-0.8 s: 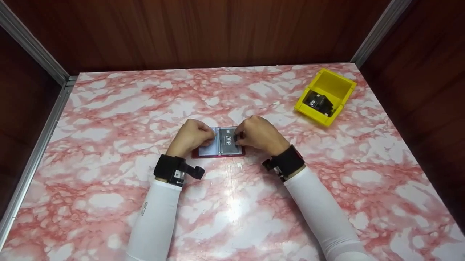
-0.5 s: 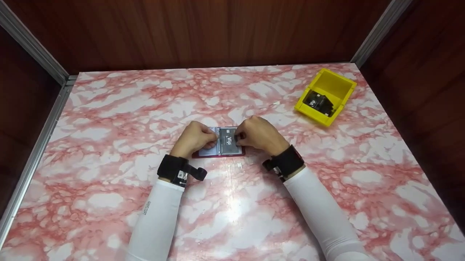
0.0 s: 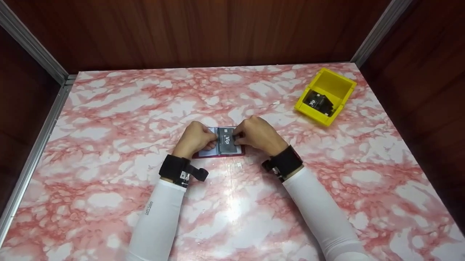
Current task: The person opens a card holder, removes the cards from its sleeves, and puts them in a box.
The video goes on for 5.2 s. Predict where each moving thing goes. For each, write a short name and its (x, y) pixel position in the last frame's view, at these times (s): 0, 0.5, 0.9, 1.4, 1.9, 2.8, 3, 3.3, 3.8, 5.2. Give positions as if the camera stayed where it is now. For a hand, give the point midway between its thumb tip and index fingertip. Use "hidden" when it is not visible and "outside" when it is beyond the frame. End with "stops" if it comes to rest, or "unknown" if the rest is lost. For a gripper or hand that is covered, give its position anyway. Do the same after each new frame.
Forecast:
black VIP card: (227, 140) (226, 140) (224, 140) (221, 141) (221, 140) (215, 139) (217, 139) (216, 139) (212, 138) (218, 132)
right hand: (236, 137) (235, 138) (234, 138) (235, 139) (235, 139) (238, 138) (238, 138) (238, 138) (239, 138) (237, 128)

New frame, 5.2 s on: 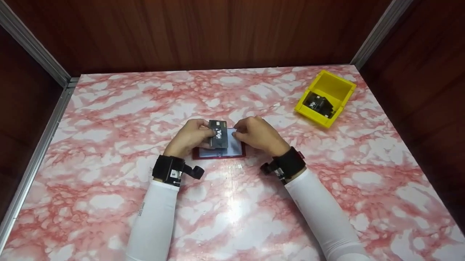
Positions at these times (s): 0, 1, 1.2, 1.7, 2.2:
black VIP card: (219, 134) (230, 130) (232, 128) (310, 91) (327, 97)
left hand: (218, 130) (227, 129) stops
right hand: (237, 130) (240, 125) (243, 122) (319, 89) (337, 95)

